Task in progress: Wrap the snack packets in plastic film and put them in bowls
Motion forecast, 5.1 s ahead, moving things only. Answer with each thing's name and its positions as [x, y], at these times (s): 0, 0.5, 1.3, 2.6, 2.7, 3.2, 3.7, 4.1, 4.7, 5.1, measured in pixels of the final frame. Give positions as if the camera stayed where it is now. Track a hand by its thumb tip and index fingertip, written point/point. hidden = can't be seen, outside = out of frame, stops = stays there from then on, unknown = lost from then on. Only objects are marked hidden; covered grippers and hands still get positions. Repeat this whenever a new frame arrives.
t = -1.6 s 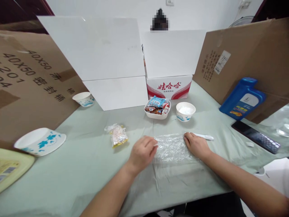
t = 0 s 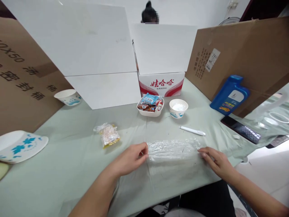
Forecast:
clear plastic film sheet: [174, 151] [170, 147] [168, 147] [165, 147] [165, 147] [166, 145] [160, 139] [158, 138] [160, 136] [157, 138]
left hand: [145, 156]/[146, 158] [145, 143]/[144, 145] [148, 154]/[153, 150] [156, 168]/[165, 162] [156, 167]/[165, 162] [162, 162]/[163, 162] [160, 155]/[159, 143] [154, 153]/[154, 133] [156, 151]/[161, 141] [154, 147]/[157, 142]
right hand: [203, 154]/[198, 152] [194, 139]/[193, 138] [188, 167]/[182, 146] [162, 134]/[161, 133] [162, 134]/[162, 133] [167, 125]/[168, 124] [164, 153]/[159, 151] [164, 138]/[163, 140] [164, 132]/[163, 132] [159, 140]/[154, 136]

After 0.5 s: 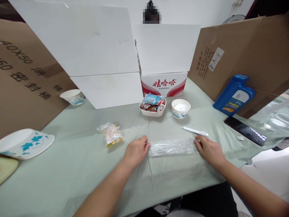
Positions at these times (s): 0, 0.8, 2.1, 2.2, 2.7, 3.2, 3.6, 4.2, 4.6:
clear plastic film sheet: [173, 148] [170, 148] [167, 147] [167, 147] [168, 145] [162, 139] [160, 138] [162, 136] [159, 138]
left hand: [147, 143]/[146, 145] [150, 154]/[155, 150] [158, 168]/[167, 162] [158, 167]/[167, 162] [164, 162]/[165, 162] [162, 155]/[161, 143] [156, 152]/[156, 133] [158, 151]/[163, 141] [156, 147]/[159, 142]
right hand: [196, 140]/[196, 139] [190, 168]/[184, 146] [164, 134]/[163, 133] [164, 134]/[164, 133] [169, 125]/[170, 124] [166, 153]/[161, 151] [166, 139]/[165, 140] [166, 132]/[165, 132] [161, 140]/[156, 136]

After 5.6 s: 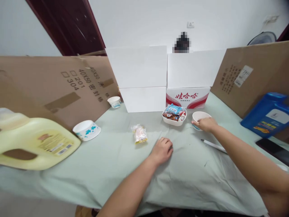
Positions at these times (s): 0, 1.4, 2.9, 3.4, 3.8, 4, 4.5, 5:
clear plastic film sheet: [140, 133] [181, 152] [185, 147] [170, 154] [180, 154] [173, 157] [175, 164] [177, 156]
yellow snack packet: [141, 136] [180, 154] [185, 148] [176, 152] [177, 148] [176, 149] [176, 149] [172, 112]
white utility knife: [215, 146] [205, 147] [228, 155] stops
left hand: [171, 150]/[173, 148] [170, 147]/[175, 143] [166, 144]/[167, 138] [154, 136]/[153, 133] [174, 151]/[172, 150] [172, 159]/[173, 153] [173, 162]/[169, 143] [173, 164]/[169, 148]
right hand: [191, 122]/[198, 126] [206, 151]/[199, 145] [204, 147]/[203, 141] [189, 148]/[188, 141] [196, 147]/[191, 148] [199, 149]/[196, 144] [180, 150]/[175, 143] [174, 113]/[173, 108]

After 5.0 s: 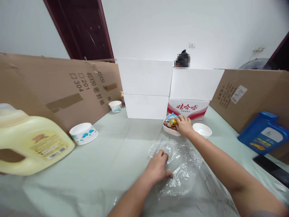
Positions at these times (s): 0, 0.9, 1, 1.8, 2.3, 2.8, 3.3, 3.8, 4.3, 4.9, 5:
clear plastic film sheet: [177, 168] [184, 180] [185, 181] [180, 174] [178, 178] [186, 172] [184, 172] [177, 164] [173, 160] [177, 159] [176, 159]
left hand: [173, 177]/[169, 159] [183, 175]/[183, 162] [185, 181]/[182, 160] [177, 178]/[173, 155] [163, 162]/[163, 155] [167, 183]/[168, 183] [166, 170]/[169, 154] [165, 159]/[165, 156] [156, 152]/[157, 149] stops
right hand: [176, 123]/[175, 117] [186, 189]/[186, 164] [189, 187]/[190, 161] [195, 166]/[192, 152] [216, 206]/[213, 207] [211, 194]/[203, 173] [203, 170]/[200, 161] [193, 156]/[192, 151] [191, 155]/[191, 148] [197, 151]/[196, 148] [196, 150]/[195, 148]

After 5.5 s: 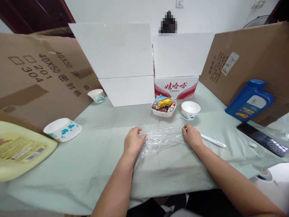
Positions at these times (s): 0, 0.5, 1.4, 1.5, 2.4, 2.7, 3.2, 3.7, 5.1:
clear plastic film sheet: [163, 139] [170, 138] [168, 140] [168, 140] [161, 141] [164, 140] [170, 141] [176, 144] [184, 166]
left hand: [144, 134]/[142, 131] [158, 140]/[160, 138] [155, 146]/[153, 135] [154, 143]/[151, 133] [154, 147]/[150, 133] [156, 148]/[155, 141] [145, 149]/[150, 151] [151, 141]/[150, 144] [175, 164]/[180, 162]
right hand: [184, 129]/[184, 128] [184, 130]/[185, 126] [186, 130]/[186, 129] [186, 130]/[186, 129] [171, 140]/[171, 129] [172, 140]/[172, 129] [192, 159]/[187, 149] [205, 157]/[200, 155] [209, 191]/[199, 194]

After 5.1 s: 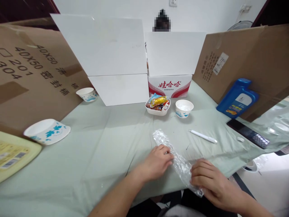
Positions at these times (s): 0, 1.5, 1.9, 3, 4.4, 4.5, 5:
clear plastic film sheet: [178, 163] [180, 139] [176, 130] [172, 135] [184, 86] stops
white paper bowl with blue leaf print: [184, 108] [184, 108] [184, 108] [184, 108] [191, 101] [195, 96] [199, 94]
left hand: [170, 161]/[175, 159] [167, 159]/[171, 152] [165, 148]/[166, 147] [166, 144]/[166, 134] [162, 147]/[166, 144] stops
right hand: [201, 184]/[191, 188] [173, 135]/[170, 134] [172, 157]/[169, 149] [172, 135]/[173, 135] [196, 102]/[195, 101] [196, 97]/[196, 94] [168, 113]/[169, 109]

